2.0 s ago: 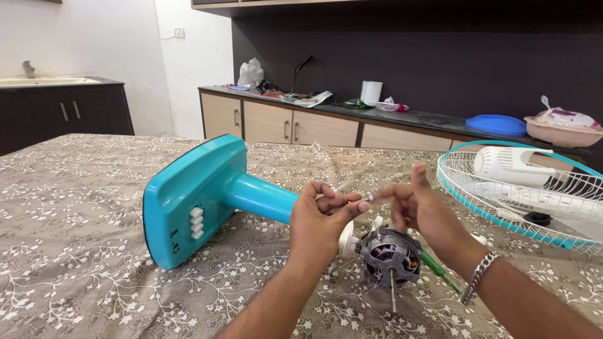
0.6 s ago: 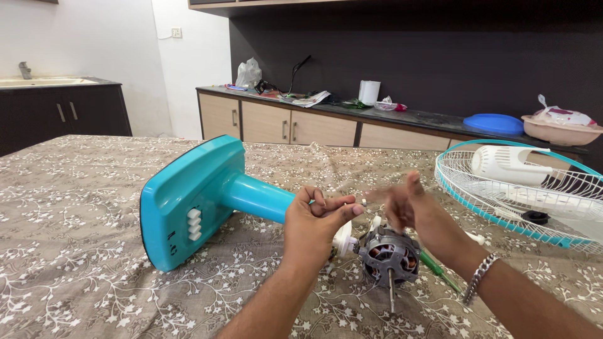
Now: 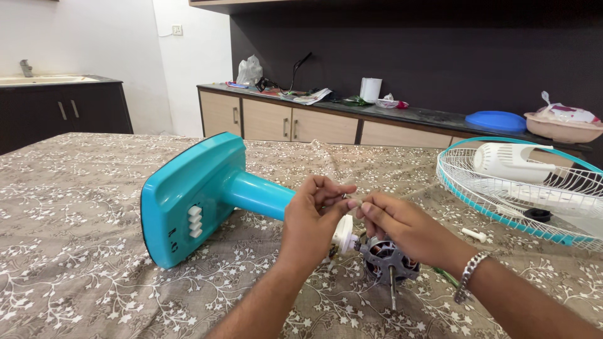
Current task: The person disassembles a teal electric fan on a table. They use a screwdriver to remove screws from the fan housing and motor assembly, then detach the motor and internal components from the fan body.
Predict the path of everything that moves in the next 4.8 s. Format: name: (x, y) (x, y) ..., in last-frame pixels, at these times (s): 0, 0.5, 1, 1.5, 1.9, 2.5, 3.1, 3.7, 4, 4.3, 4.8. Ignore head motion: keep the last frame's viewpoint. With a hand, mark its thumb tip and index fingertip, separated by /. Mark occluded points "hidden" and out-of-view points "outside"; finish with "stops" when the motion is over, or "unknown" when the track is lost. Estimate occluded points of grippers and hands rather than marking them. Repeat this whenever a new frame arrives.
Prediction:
metal bolt with nut: (352, 199) (341, 211) (335, 213) (341, 214) (343, 215) (347, 217) (348, 225) stops
left hand: (350, 202)/(336, 191) (333, 219)/(335, 208) (324, 221)/(308, 211) (331, 223)/(312, 213) (332, 224)/(314, 215) (341, 228)/(339, 216) (350, 230)/(331, 213) (350, 231)/(323, 211) (330, 213)/(321, 207) (335, 221)/(320, 210) (336, 216)/(319, 209)
right hand: (367, 206)/(360, 223) (352, 215)/(348, 200) (349, 240)/(347, 202) (355, 220)/(350, 216) (353, 219)/(349, 216) (360, 210)/(365, 226) (360, 214)/(355, 222) (360, 214)/(360, 227) (361, 213)/(361, 227) (363, 214)/(357, 222) (363, 213)/(357, 222)

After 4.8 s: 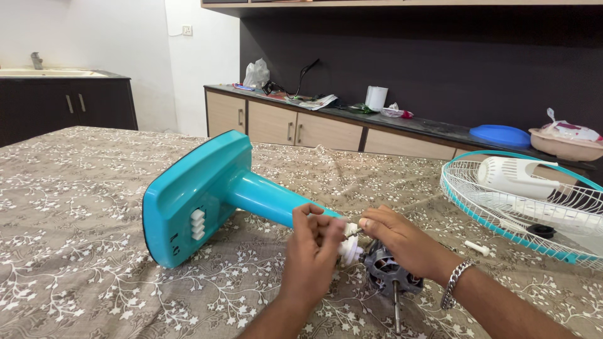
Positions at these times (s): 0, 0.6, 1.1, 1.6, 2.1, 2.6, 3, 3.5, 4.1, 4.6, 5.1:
metal bolt with nut: (355, 232) (357, 233) (356, 233) (356, 233) (356, 234) (356, 233) (359, 233) (359, 225) (364, 206) (371, 219) (385, 219)
left hand: (342, 224)/(324, 216) (349, 232)/(328, 215) (332, 223)/(321, 214) (361, 245)/(326, 211) (336, 222)/(323, 214) (343, 230)/(324, 215) (352, 239)/(326, 215) (357, 237)/(350, 224) (360, 214)/(356, 202) (372, 223)/(360, 223) (386, 225)/(380, 221)
right hand: (368, 222)/(361, 230) (365, 222)/(364, 237) (365, 222)/(362, 235) (365, 222)/(360, 232) (364, 223)/(361, 235) (365, 223)/(361, 234) (363, 223)/(361, 236) (368, 217)/(374, 232) (381, 205)/(371, 218) (381, 221)/(374, 230) (399, 225)/(383, 245)

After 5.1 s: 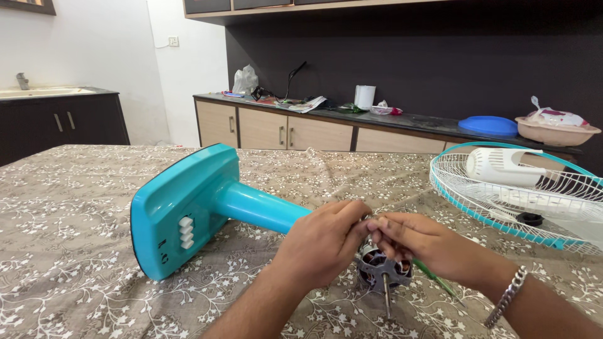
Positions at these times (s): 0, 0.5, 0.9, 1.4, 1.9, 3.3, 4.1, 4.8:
teal fan base with stand: (203, 204) (203, 204) (203, 204) (203, 204) (203, 205) (169, 200) stops
fan motor with white bracket: (383, 266) (383, 266) (383, 266) (383, 266) (383, 266) (367, 259) (367, 260) (372, 260)
green screwdriver: (430, 274) (430, 274) (430, 274) (430, 274) (430, 274) (403, 234) (403, 231) (414, 230)
metal bolt with nut: (368, 218) (379, 214) (405, 228) (438, 244) stops
left hand: (367, 224)/(361, 220) (389, 212)/(381, 228) (329, 193)/(317, 203) (285, 203)/(272, 215) (299, 213)/(297, 225) (254, 227)/(249, 233) (332, 294)/(332, 241) (341, 287)/(329, 245)
right hand: (382, 222)/(369, 243) (390, 230)/(387, 228) (456, 218)/(464, 223) (458, 240)/(471, 246) (424, 266)/(440, 270) (375, 238)/(392, 254) (369, 239)/(397, 239) (376, 236)/(412, 238)

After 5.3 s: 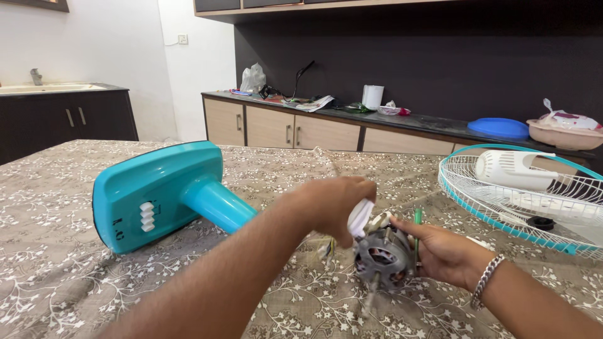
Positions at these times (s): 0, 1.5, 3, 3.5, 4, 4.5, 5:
fan motor with white bracket: (382, 254) (355, 238) (346, 234) (351, 237) stops
green screwdriver: (417, 226) (405, 224) (420, 213) (417, 219) (417, 219) (402, 216) (392, 217)
left hand: (344, 247)/(372, 203) (341, 255)/(336, 186) (354, 257)/(325, 208) (359, 264)/(333, 211) stops
right hand: (395, 217)/(387, 235) (378, 253)/(385, 222) (404, 216)/(395, 219) (398, 221)/(396, 226) (397, 225)/(394, 220) (389, 224)/(399, 190) (396, 215)/(388, 187)

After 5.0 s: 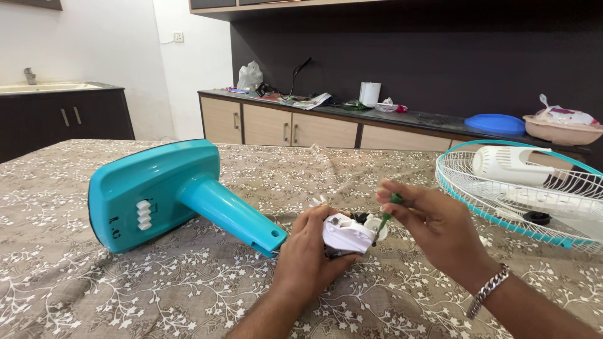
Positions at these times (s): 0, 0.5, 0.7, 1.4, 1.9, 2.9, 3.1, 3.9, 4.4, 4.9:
green screwdriver: (388, 214) (391, 213) (391, 215) (393, 209) (398, 210) (396, 204) (424, 185) (392, 222) (386, 224) (393, 217)
right hand: (392, 212)/(384, 184) (401, 212)/(393, 193) (394, 213)/(392, 194) (401, 209)/(396, 191) (394, 213)/(391, 190) (398, 204)/(399, 178) (407, 186)/(398, 190) (371, 232)/(372, 224) (367, 233)/(366, 226) (372, 217)/(369, 224)

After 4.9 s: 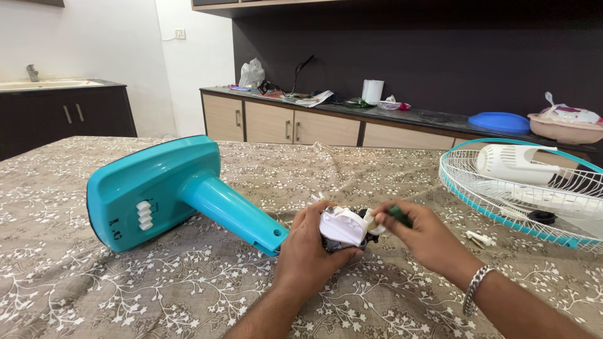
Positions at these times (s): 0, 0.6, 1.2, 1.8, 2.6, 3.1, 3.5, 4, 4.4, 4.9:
fan motor with white bracket: (346, 229) (349, 229) (347, 229) (349, 232) (355, 229) (352, 218) (346, 245) (350, 248) (349, 244) (347, 239)
green screwdriver: (398, 216) (485, 207) (486, 233) (418, 237) (413, 233) (414, 216) (400, 231) (416, 263) (429, 289) (414, 265)
left hand: (358, 257)/(324, 200) (362, 257)/(327, 199) (360, 257)/(327, 199) (360, 260)/(332, 204) (355, 250)/(335, 193) (349, 237)/(318, 188) (348, 239)/(313, 203) (352, 224)/(318, 227) (362, 263)/(314, 207) (350, 243)/(315, 207)
right hand: (376, 216)/(373, 222) (456, 212)/(465, 224) (464, 241)/(469, 242) (391, 263)/(387, 214) (380, 253)/(390, 213) (377, 236)/(392, 202) (377, 236)/(377, 238) (381, 232)/(382, 261) (385, 233)/(381, 260) (390, 217)/(375, 247)

